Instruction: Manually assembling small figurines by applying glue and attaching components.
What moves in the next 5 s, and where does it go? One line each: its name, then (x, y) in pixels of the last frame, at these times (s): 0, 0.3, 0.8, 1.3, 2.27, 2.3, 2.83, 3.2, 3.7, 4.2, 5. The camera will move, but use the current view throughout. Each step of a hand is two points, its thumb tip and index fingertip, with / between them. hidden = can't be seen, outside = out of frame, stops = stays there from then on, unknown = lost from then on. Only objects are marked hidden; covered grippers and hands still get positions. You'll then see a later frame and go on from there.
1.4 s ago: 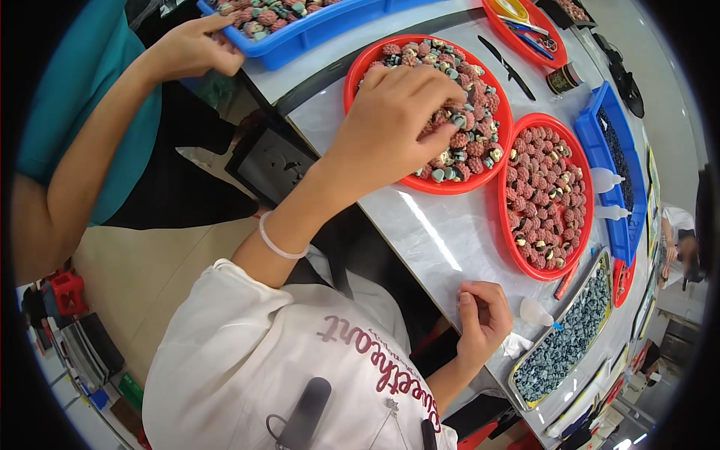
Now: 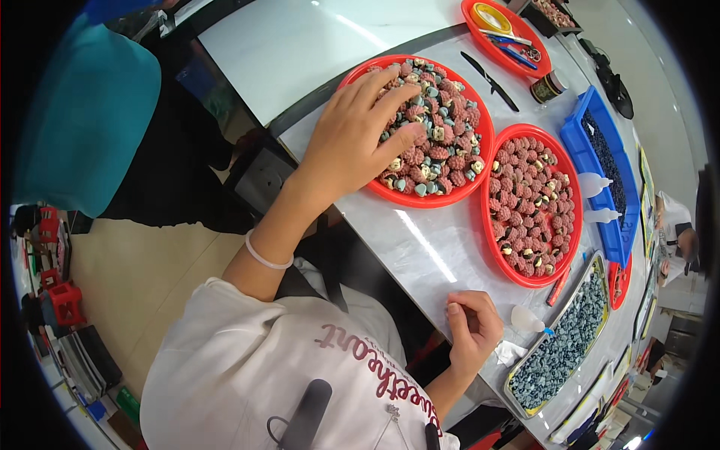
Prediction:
left hand: (419, 131)/(413, 90) (419, 135)/(418, 93) (416, 131)/(416, 91) (350, 96)/(334, 92) (347, 95)/(343, 97) stops

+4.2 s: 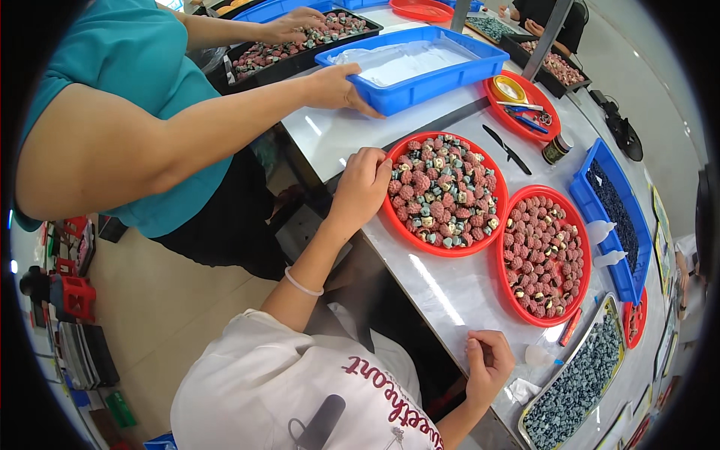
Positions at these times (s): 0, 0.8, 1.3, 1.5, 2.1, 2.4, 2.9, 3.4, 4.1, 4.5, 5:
left hand: (389, 164)/(386, 161) (388, 162)/(385, 160) (387, 160)/(384, 158) (387, 162)/(383, 160) (389, 161)/(385, 160) (388, 161)/(385, 160) (390, 162)/(385, 161) (423, 240)/(439, 246) (417, 173)/(433, 166) (389, 160)/(395, 149) (397, 116)/(394, 102)

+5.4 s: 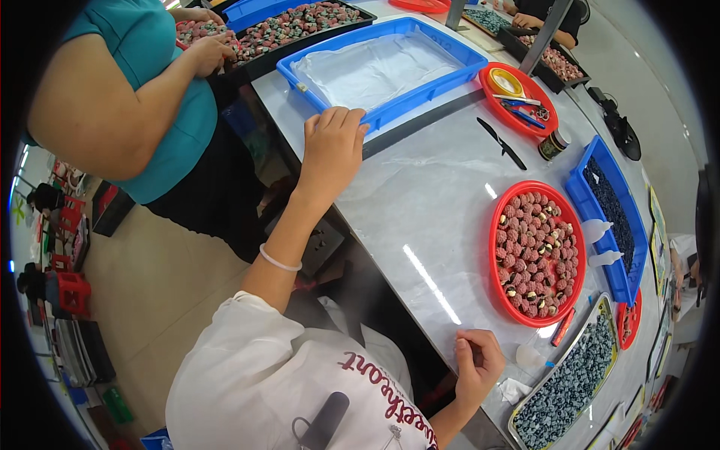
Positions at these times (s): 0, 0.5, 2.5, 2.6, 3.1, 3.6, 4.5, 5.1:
left hand: (366, 127)/(364, 116) (360, 140)/(358, 126) (356, 143)/(353, 128) (355, 144)/(351, 129) (348, 152)/(347, 136) (310, 175)/(299, 152) (410, 221)/(421, 193) (401, 247)/(404, 237)

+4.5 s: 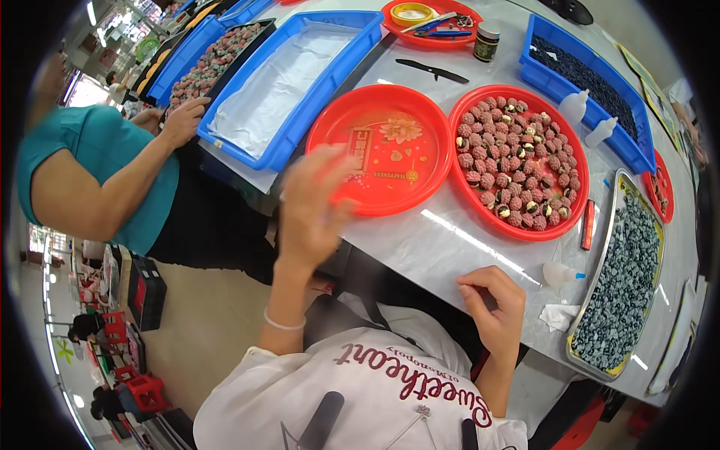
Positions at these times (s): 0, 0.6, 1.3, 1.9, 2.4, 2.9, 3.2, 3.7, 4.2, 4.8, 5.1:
glue bottle with blue needle tip: (559, 273) (559, 273) (559, 273) (559, 273) (574, 306) (576, 312) (567, 316) (567, 319) (586, 300) (561, 276) (561, 276)
figurine head with pink bumpy cap: hidden hidden (466, 145) (511, 257) (509, 274) (512, 279) (512, 281) (512, 282) (512, 276) (506, 281) (509, 282)
left hand: (354, 192)/(351, 161) (368, 219)/(367, 207) (464, 143)/(474, 136) (512, 265)/(522, 256) (508, 282)/(512, 267) (513, 285)/(516, 268) (513, 289)/(515, 272) (514, 288)/(514, 272) (514, 279)/(515, 267) (503, 284)/(507, 272) (507, 286)/(512, 272)
right hand: (466, 288)/(465, 282) (467, 289)/(468, 284) (463, 295)/(461, 288) (569, 294)/(585, 284) (571, 317)/(586, 291) (590, 324)/(589, 300) (562, 345)/(586, 310) (557, 353)/(580, 317) (583, 309)/(598, 295) (560, 292)/(581, 267) (594, 304)/(598, 293)

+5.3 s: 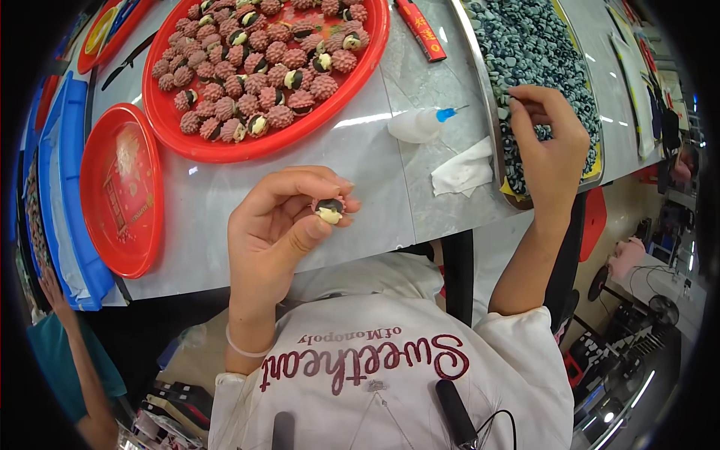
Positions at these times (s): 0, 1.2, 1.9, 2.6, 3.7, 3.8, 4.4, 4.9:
glue bottle with blue needle tip: (415, 125) (415, 125) (415, 125) (415, 125) (415, 125) (415, 125) (422, 145) (483, 183)
figurine head with pink bumpy cap: (328, 209) (321, 232) (324, 232) (225, 240) hidden hidden (116, 179) (116, 179)
small gray-blue figurine body: (509, 96) (357, 225) (347, 230) (232, 259) hidden hidden (117, 191) (117, 191)
figurine head with pink bumpy cap: hidden hidden hidden hidden (202, 54) (208, 63) (295, 219) (325, 219)
left hand: (325, 224)/(329, 187) (319, 252)/(331, 199) (329, 253)/(335, 207) (250, 280)/(217, 216) (207, 64)/(207, 34) (206, 74)/(215, 47) (321, 261)/(299, 201) (322, 247)/(330, 190)
right hand: (517, 108)/(517, 93) (359, 248)/(379, 214) (353, 248)/(367, 225) (411, 205)/(407, 183) (481, 182)/(480, 171) (480, 176)/(479, 166) (427, 152)/(427, 111) (514, 225)/(518, 133)

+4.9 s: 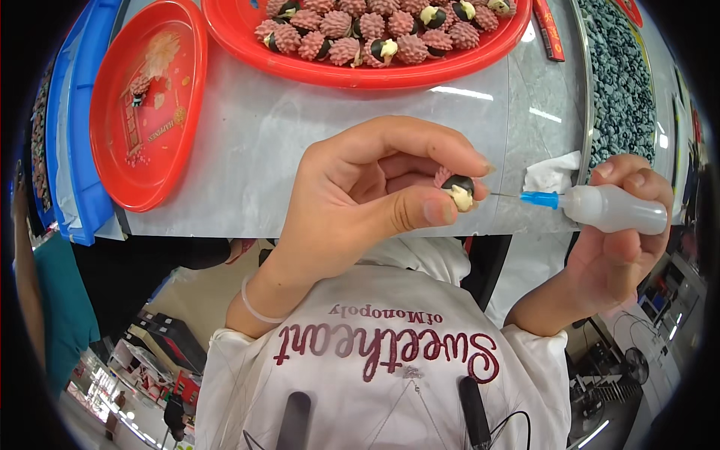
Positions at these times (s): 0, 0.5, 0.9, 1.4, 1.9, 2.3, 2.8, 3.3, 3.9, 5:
glue bottle with blue needle tip: (613, 209) (603, 248) (612, 238) (574, 139) (543, 139) (543, 139) (543, 139) (543, 139) (543, 139) (606, 202)
small gray-blue figurine body: hidden hidden hidden hidden (618, 119) (642, 153) (601, 226) (517, 218) (490, 182) (490, 184)
left hand: (456, 226)/(459, 156) (462, 219)/(459, 161) (460, 214)/(457, 155) (448, 207)/(458, 156) (452, 211)/(453, 158) (450, 207)/(456, 158) (459, 212)/(457, 150) (458, 205)/(456, 152) (457, 197)/(458, 145) (468, 202)/(467, 146)
right hand: (622, 255)/(626, 169) (587, 303)/(617, 205) (600, 296)/(624, 212) (543, 142)/(593, 111) (610, 124)/(616, 101) (636, 152)/(637, 132) (602, 239)/(604, 200) (529, 225)/(522, 190) (503, 187)/(513, 176) (638, 232)/(623, 152)

